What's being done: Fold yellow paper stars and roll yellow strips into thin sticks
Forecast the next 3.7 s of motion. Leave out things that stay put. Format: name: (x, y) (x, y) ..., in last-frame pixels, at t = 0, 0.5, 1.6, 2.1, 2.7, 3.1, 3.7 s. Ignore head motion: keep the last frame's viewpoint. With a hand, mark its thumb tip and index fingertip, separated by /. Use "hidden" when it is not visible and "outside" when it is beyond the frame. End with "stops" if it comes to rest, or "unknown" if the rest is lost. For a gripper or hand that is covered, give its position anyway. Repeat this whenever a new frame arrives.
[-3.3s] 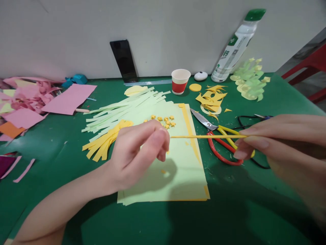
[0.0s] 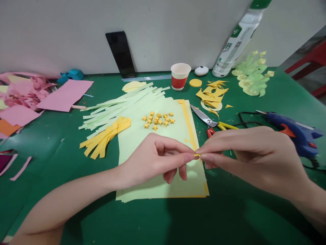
thin rolled yellow paper stick: (196, 156) (192, 152) (190, 148) (185, 143) (204, 133) (205, 133) (205, 138)
left hand: (194, 158)/(200, 166) (191, 157)/(197, 159) (191, 153)/(195, 153) (185, 130)/(191, 147) (177, 132)/(176, 150) (174, 129)/(168, 144) (179, 133)/(174, 150)
right hand: (201, 154)/(198, 163) (199, 154)/(196, 158) (193, 147)/(195, 153) (203, 143)/(207, 149) (228, 134)/(234, 138) (229, 132)/(233, 136) (228, 138)/(238, 144)

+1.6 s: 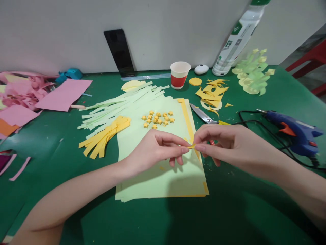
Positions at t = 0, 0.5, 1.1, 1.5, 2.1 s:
thin rolled yellow paper stick: (190, 148) (184, 142) (203, 132) (204, 132) (204, 137)
left hand: (190, 153)/(194, 153) (184, 129)/(190, 147) (175, 131)/(174, 149) (172, 128)/(167, 144) (178, 133)/(172, 150)
right hand: (192, 147)/(194, 153) (202, 143)/(207, 148) (228, 133)/(234, 138) (229, 131)/(233, 135) (228, 137)/(237, 143)

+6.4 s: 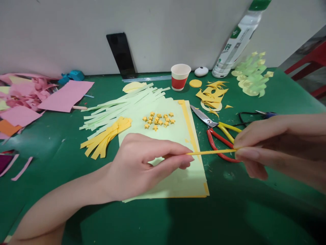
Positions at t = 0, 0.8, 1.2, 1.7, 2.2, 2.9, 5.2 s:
thin rolled yellow paper stick: (211, 152) (209, 148) (197, 154) (186, 162) (184, 162) (184, 163) (182, 155)
blue hot glue gun: (270, 114) (270, 114) (270, 114) (270, 114) (270, 114) (270, 114) (268, 125)
left hand: (192, 157)/(193, 167) (190, 154)/(190, 168) (173, 132)/(176, 143) (189, 165)/(190, 172) (185, 165)/(188, 168) (184, 165)/(186, 168) (183, 157)/(182, 160)

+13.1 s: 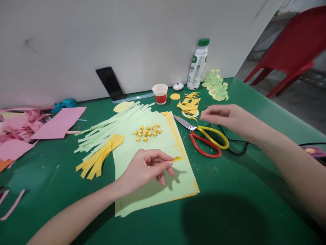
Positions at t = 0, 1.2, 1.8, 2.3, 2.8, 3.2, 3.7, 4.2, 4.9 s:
thin rolled yellow paper stick: (174, 160) (181, 162) (180, 164) (181, 167) (181, 169) (182, 169) (183, 174) (186, 179) (185, 180)
left hand: (174, 163)/(173, 166) (175, 164)/(178, 172) (178, 164)/(182, 175) (178, 165)/(182, 176) (180, 164)/(182, 178) (182, 165)/(180, 183) (184, 168)/(181, 186) (187, 168)/(182, 192) (183, 171)/(187, 204)
right hand: (201, 117)/(203, 121) (185, 158)/(184, 162) (184, 165)/(185, 166) (186, 168)/(199, 157) (187, 169)/(208, 161) (186, 171)/(208, 164) (187, 177)/(216, 188) (186, 182)/(215, 194) (193, 195)/(208, 185)

